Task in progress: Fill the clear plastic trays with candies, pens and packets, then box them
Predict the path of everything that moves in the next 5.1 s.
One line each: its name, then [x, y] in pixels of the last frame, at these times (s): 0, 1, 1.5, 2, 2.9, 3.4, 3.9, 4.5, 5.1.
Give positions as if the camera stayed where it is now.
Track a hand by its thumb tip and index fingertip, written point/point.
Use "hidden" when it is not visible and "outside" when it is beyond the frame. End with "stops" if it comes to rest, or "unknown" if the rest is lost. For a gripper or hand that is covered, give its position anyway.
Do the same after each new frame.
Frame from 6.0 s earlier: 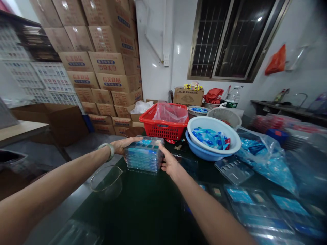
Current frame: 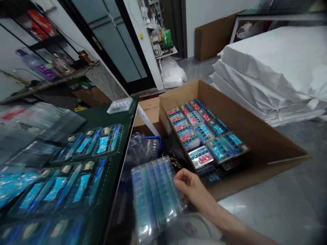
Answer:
stack of filled clear plastic trays: [156, 197] [156, 198] [156, 198] [155, 197] [153, 195] [157, 184] [194, 169] [225, 157] [222, 166]
right hand: [175, 181]/[178, 182] [170, 187]/[175, 181] [168, 187]/[174, 181] [164, 191]/[172, 177] [159, 200]/[171, 167] [173, 197]/[183, 160] [233, 163]/[235, 151] [241, 175]/[236, 170] [243, 179]/[236, 168]

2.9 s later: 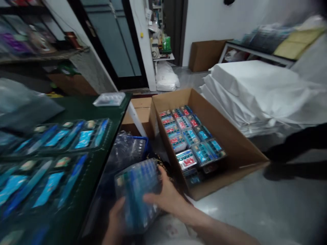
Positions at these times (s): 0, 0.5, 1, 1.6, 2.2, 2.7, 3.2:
stack of filled clear plastic trays: [139, 195] [147, 183] [183, 170] [210, 160] [206, 170] [199, 172] [197, 175]
right hand: [147, 199]/[160, 167] [163, 195]/[173, 161] [218, 165]/[219, 155] [222, 178]/[218, 173] [223, 181]/[218, 171] [221, 180]/[218, 169] [220, 178]/[218, 168]

